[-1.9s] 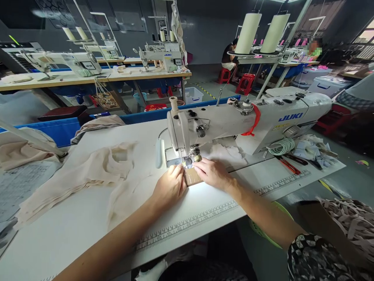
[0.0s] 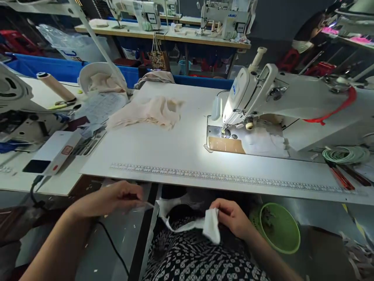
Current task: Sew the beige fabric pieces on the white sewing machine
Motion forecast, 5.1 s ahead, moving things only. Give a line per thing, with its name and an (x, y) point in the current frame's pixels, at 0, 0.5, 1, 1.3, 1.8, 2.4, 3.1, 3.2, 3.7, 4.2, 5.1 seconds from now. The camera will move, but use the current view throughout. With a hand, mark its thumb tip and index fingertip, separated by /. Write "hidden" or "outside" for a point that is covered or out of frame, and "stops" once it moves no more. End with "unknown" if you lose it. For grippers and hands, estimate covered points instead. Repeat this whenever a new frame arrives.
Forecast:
sheer beige fabric piece: (188, 223) (184, 201) hidden hidden hidden hidden hidden hidden hidden hidden hidden
sheer beige fabric piece: hidden hidden hidden hidden hidden hidden hidden (155, 120) (156, 136) (161, 137) (184, 151)
left hand: (145, 202)/(138, 210) (164, 204)/(160, 205) (225, 217)/(235, 216) (253, 144)/(257, 141) (262, 138)/(256, 142) (177, 124)/(178, 127) (160, 117)/(159, 123) (163, 129)/(163, 135) (170, 147)/(171, 147) (175, 139)/(169, 145) (216, 138)/(210, 140)
right hand: (211, 212)/(210, 218) (207, 192)/(206, 193) (274, 155)/(268, 156) (270, 144)/(267, 146) (270, 146)/(268, 148) (278, 144)/(275, 144) (277, 144)/(275, 144) (277, 144)/(274, 143) (228, 163)/(222, 156) (218, 150)/(218, 148) (219, 147)/(220, 147)

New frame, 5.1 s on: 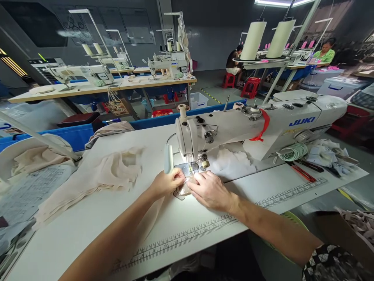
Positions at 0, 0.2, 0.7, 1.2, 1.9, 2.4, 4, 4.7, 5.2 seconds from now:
sheer beige fabric piece: (152, 212) (152, 213) (154, 210) (160, 195) (162, 186) (162, 185) hidden hidden hidden
left hand: (185, 179)/(181, 182) (185, 179)/(182, 182) (184, 178)/(181, 181) (185, 191)/(192, 185) (188, 182)/(193, 174) (189, 182)/(194, 175) unknown
right hand: (191, 189)/(192, 186) (194, 188)/(195, 187) (196, 186)/(193, 185) (194, 187)/(192, 186) (208, 167)/(208, 174) (204, 164)/(204, 169) unknown

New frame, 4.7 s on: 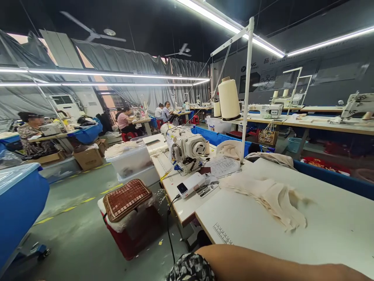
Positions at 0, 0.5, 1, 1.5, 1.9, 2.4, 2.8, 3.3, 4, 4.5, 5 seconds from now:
sheer beige fabric piece: hidden (283, 263) (292, 266) (292, 266) (292, 266) outside outside outside outside (309, 280) (314, 261)

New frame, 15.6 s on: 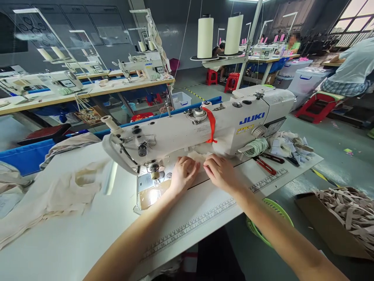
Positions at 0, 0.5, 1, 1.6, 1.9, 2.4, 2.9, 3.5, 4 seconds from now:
sheer beige fabric piece: hidden hidden hidden (51, 213) (53, 218) (107, 236) (112, 229) (113, 230) (117, 217)
left hand: (197, 163)/(195, 167) (158, 190)/(156, 198) (75, 200)/(83, 201) (59, 208)/(66, 209) (67, 217)/(72, 219) (146, 194)/(144, 198) (148, 192)/(147, 195) (150, 190)/(148, 193) (145, 205)/(155, 195)
right hand: (206, 164)/(205, 168) (209, 166)/(207, 169) (207, 165)/(203, 165) (191, 181)/(184, 182) (166, 200)/(160, 200) (156, 201)/(162, 200) (156, 199)/(158, 199) (160, 197)/(158, 196) (158, 199)/(162, 198)

